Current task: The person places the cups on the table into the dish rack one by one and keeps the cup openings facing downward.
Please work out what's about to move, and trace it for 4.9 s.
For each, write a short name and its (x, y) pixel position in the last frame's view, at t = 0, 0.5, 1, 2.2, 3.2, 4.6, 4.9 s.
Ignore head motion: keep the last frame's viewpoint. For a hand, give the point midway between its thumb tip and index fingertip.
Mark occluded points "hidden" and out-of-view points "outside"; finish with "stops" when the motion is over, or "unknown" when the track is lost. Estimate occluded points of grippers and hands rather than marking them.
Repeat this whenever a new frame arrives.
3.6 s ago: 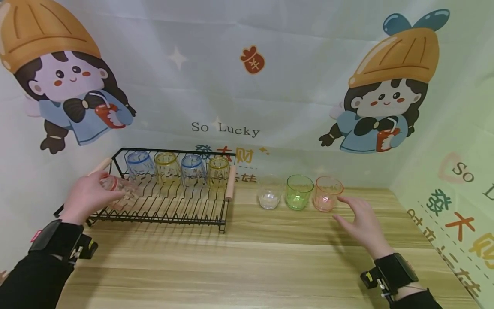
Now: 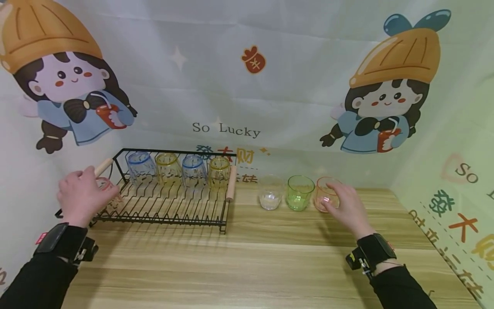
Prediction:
pink glass cup: (326, 195) (326, 195) (326, 195) (326, 195) (328, 195) (336, 198) (337, 199)
left hand: (113, 182) (116, 178) (125, 172) (144, 174) (167, 180) (185, 186) (188, 187)
right hand: (313, 190) (313, 190) (314, 190) (312, 190) (313, 193) (327, 200) (329, 200)

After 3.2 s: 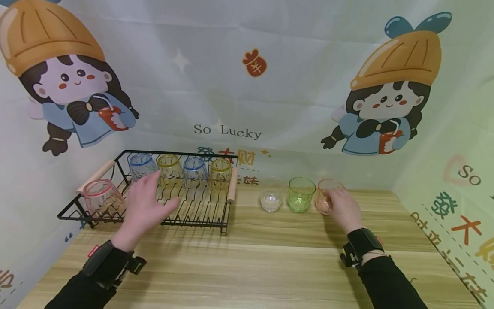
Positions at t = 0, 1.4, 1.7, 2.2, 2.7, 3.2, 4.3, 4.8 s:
pink glass cup: (329, 197) (337, 200) (339, 201) (340, 201) (338, 199) (336, 197) (313, 191) (303, 190)
left hand: (169, 182) (186, 188) (189, 188) (192, 188) (199, 187) (207, 189) (219, 190) (225, 192)
right hand: (315, 194) (329, 201) (330, 202) (332, 204) (331, 203) (329, 203) (309, 200) (300, 200)

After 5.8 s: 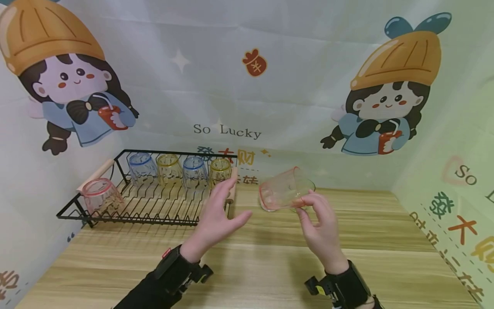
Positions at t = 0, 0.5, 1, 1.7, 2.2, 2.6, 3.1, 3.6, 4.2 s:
pink glass cup: (283, 190) (275, 191) (271, 192) (268, 192) (264, 190) (260, 189) (253, 190) (248, 190) (240, 192)
left hand: (240, 190) (247, 191) (251, 192) (251, 192) (247, 189) (243, 189) (238, 188) (232, 189) (225, 190)
right hand: (286, 202) (279, 204) (277, 205) (275, 204) (276, 198) (278, 199) (282, 199) (286, 199) (290, 200)

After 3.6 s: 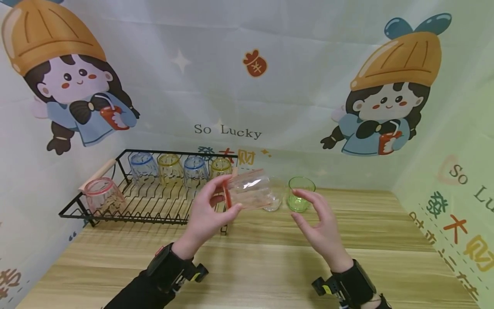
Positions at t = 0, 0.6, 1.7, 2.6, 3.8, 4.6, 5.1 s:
pink glass cup: (248, 191) (239, 192) (213, 194) (192, 193) (167, 188) (156, 189) (148, 192)
left hand: (232, 189) (224, 190) (203, 189) (185, 185) (163, 178) (155, 179) (149, 182)
right hand: (285, 199) (289, 201) (295, 203) (299, 205) stops

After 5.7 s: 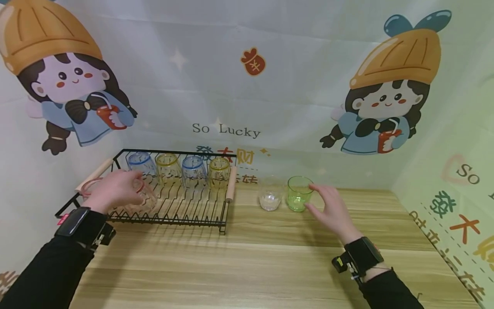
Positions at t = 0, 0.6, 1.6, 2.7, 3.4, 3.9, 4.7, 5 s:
left hand: (145, 186) (143, 187) (143, 188) (143, 175) (142, 172) (145, 173) (158, 180) (163, 183)
right hand: (297, 192) (295, 190) (291, 189) (287, 190) stops

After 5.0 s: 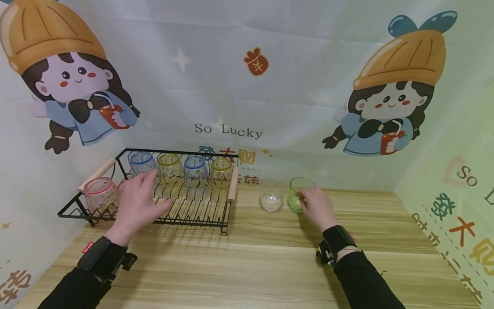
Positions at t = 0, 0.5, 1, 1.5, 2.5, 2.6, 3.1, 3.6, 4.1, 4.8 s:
green glass cup: (301, 195) (302, 195) (305, 196) (307, 197) (302, 193) (301, 193) (292, 191) (284, 190) (278, 190) (270, 190)
left hand: (165, 182) (174, 185) (183, 186) (190, 187) (206, 190) (207, 190) (214, 188) (223, 189) (232, 190) (240, 190)
right hand: (290, 193) (292, 196) (295, 196) (298, 198) (294, 200) (293, 199) (287, 198) (281, 198) (277, 199) (273, 200)

